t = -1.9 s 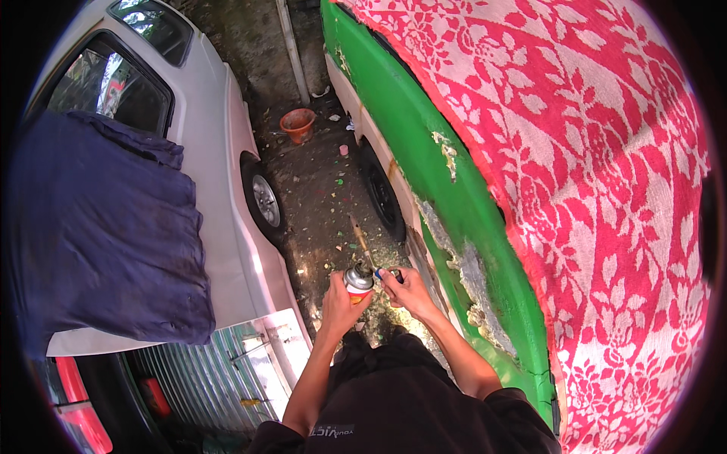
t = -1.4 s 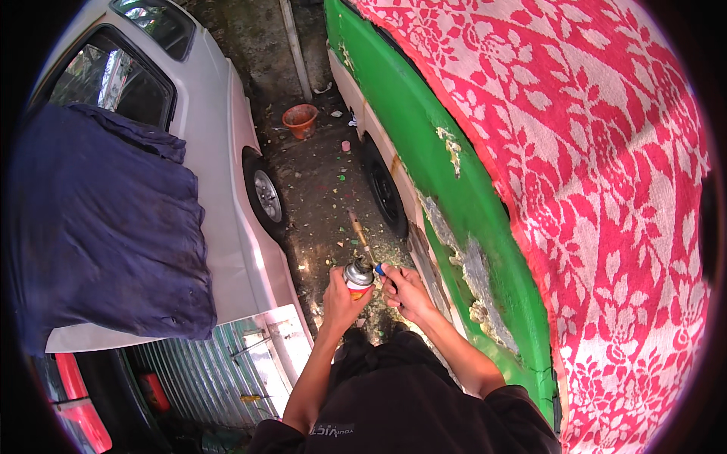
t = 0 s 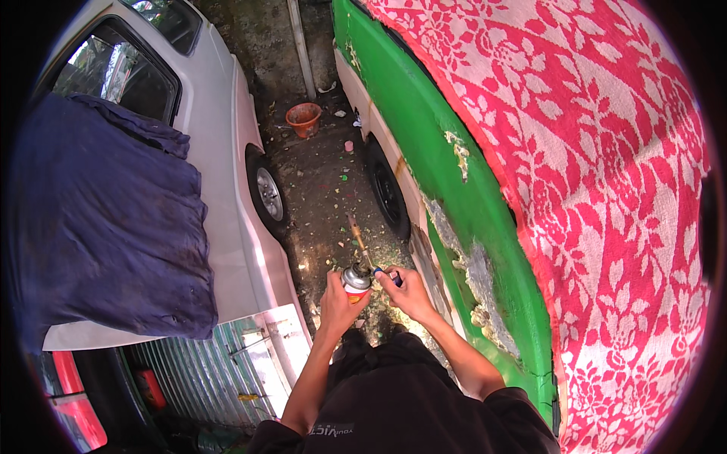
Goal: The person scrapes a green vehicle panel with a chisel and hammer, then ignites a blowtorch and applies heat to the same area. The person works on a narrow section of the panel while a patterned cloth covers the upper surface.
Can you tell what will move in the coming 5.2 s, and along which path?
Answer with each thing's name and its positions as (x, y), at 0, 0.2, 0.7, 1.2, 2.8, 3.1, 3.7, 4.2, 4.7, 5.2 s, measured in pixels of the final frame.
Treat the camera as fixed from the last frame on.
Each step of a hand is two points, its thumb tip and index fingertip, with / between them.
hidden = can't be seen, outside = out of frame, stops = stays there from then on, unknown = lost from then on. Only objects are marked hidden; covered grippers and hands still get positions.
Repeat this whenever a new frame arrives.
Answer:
blowtorch with red and white gas canister: (356, 280) (356, 280) (355, 281) (341, 293) (334, 309) (338, 307) (339, 307) (341, 294) (339, 315) (331, 320)
small purple lighter: (394, 277) (394, 277) (392, 277) (410, 276) (397, 270) (380, 251) (393, 257) (402, 288) (396, 257) (379, 252)
left hand: (369, 293)/(344, 274) (369, 292)/(342, 274) (369, 292)/(342, 274) (354, 303)/(338, 285) (345, 322)/(333, 298) (348, 321)/(336, 294) (347, 324)/(336, 295) (356, 308)/(337, 286) (350, 333)/(341, 299) (341, 340)/(331, 305)
right hand: (378, 273)/(382, 285) (378, 273)/(382, 285) (377, 273)/(376, 284) (406, 250)/(400, 263) (399, 257)/(397, 278) (383, 236)/(380, 255) (397, 242)/(385, 266) (389, 282)/(394, 300) (400, 242)/(396, 263) (384, 236)/(379, 260)

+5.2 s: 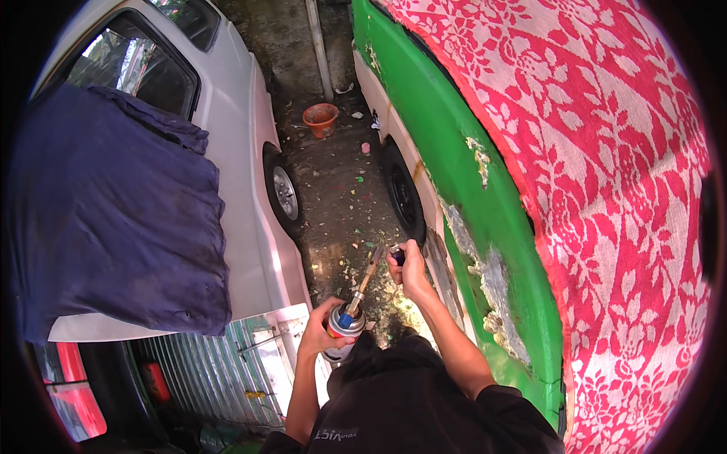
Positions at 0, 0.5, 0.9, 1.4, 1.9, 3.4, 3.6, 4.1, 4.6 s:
blowtorch with red and white gas canister: (346, 321) (344, 324) (349, 308) (355, 276) (356, 275) (356, 280) (355, 282) (339, 308) (339, 316)
small purple lighter: (398, 255) (419, 293) (413, 283) (404, 271) (400, 270) (399, 272) (397, 273) (411, 260) (404, 260)
left hand: (356, 341)/(347, 306) (357, 342)/(348, 308) (361, 326)/(347, 299) (370, 289)/(346, 271) (371, 287)/(347, 268) (371, 291)/(348, 274) (372, 295)/(349, 274) (346, 326)/(340, 293) (343, 336)/(342, 300)
right hand: (403, 239)/(397, 263) (428, 267)/(416, 294) (407, 266)/(407, 289) (384, 266)/(380, 284) (380, 268)/(379, 283) (382, 268)/(378, 286) (384, 265)/(381, 287) (414, 244)/(411, 268) (408, 246)/(405, 268)

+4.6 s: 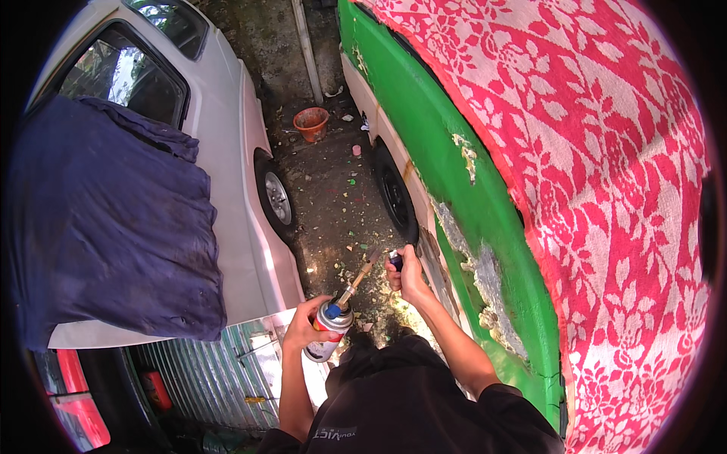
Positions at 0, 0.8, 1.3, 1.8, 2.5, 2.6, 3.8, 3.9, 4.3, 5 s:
blowtorch with red and white gas canister: (333, 318) (339, 317) (340, 318) (345, 306) (363, 290) (362, 290) (353, 303) (355, 308) (355, 315) (356, 314)
small purple lighter: (395, 260) (415, 284) (404, 268) (412, 299) (404, 288) (404, 288) (408, 273) (408, 264) (402, 256) (412, 287)
left hand: (338, 337)/(336, 302) (343, 337)/(343, 306) (343, 338)/(346, 309) (353, 324)/(346, 292) (373, 304)/(359, 280) (372, 305)/(356, 278) (367, 317)/(352, 288) (368, 323)/(354, 291) (367, 330)/(355, 297) (367, 331)/(356, 298)
right hand: (399, 246)/(397, 268) (418, 266)/(413, 291) (407, 254)/(403, 276) (409, 283)/(404, 298) (386, 282)/(383, 301) (387, 281)/(383, 300) (409, 254)/(407, 281) (410, 247)/(408, 272) (408, 239)/(400, 263) (424, 259)/(408, 285)

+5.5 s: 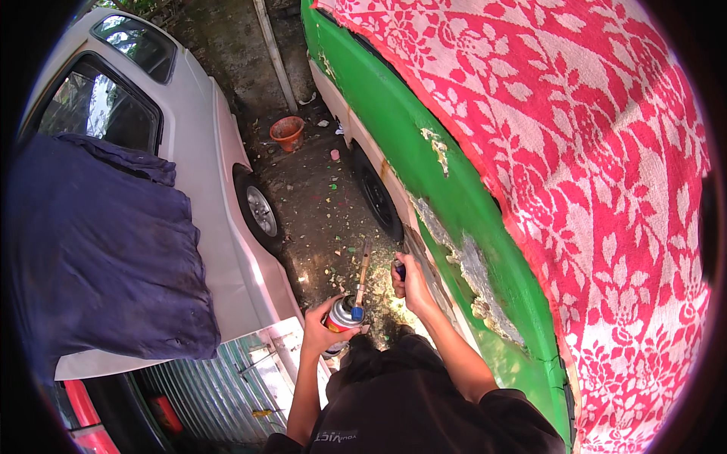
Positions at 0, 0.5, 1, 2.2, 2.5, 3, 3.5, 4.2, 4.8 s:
blowtorch with red and white gas canister: (345, 314) (346, 309) (346, 304) (332, 399) (330, 413) (314, 444) (304, 436) (347, 412) (362, 350)
small purple lighter: (400, 270) (386, 256) (413, 283) (354, 345) (343, 372) (309, 402) (282, 406) stops
right hand: (401, 252)/(400, 276) (393, 243)/(386, 264) (405, 282)/(401, 287) (357, 344)/(354, 334) (347, 373)/(346, 362) (312, 401)/(310, 392) (293, 397)/(287, 390) (360, 422)/(358, 405) (370, 367)/(377, 344)

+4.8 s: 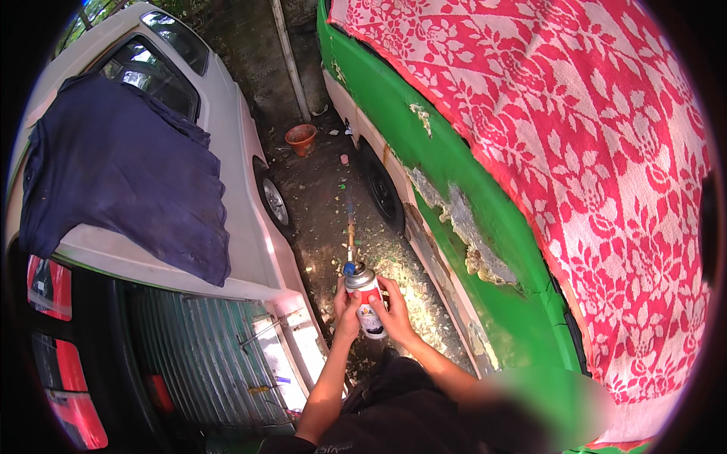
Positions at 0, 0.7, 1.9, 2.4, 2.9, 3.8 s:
blowtorch with red and white gas canister: (361, 283) (385, 223) (408, 197) (410, 185) (408, 186) (403, 167)
left hand: (359, 291)/(361, 279) (368, 224)/(382, 214) (352, 192)/(365, 185) (352, 194)/(363, 189) (350, 195)/(361, 190) (337, 194)/(350, 190)
right hand: (369, 300)/(375, 278) (370, 239)/(400, 217) (392, 208)/(421, 189) (394, 197)/(418, 183) (392, 196)/(417, 182) (387, 178)/(413, 166)

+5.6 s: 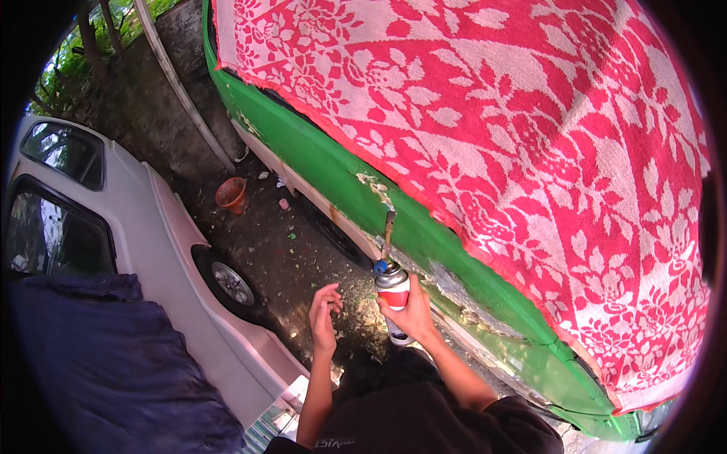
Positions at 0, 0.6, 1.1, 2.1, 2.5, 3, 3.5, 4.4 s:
blowtorch with red and white gas canister: (391, 281) (391, 279) (382, 271) (382, 265) (387, 272) (389, 272) (387, 268) (381, 267)
left hand: (323, 301)/(335, 286) (322, 297)/(334, 282) (319, 296)/(331, 281) (314, 295)/(327, 280) (317, 290)/(330, 276) (316, 290)/(330, 275) (315, 291)/(328, 277) (307, 293)/(322, 279)
right hand: (379, 301)/(401, 275) (379, 298)/(400, 272) (371, 292)/(393, 268) (367, 285)/(390, 261) (373, 290)/(396, 266) (375, 291)/(398, 266) (371, 286)/(393, 265) (368, 289)/(389, 263)

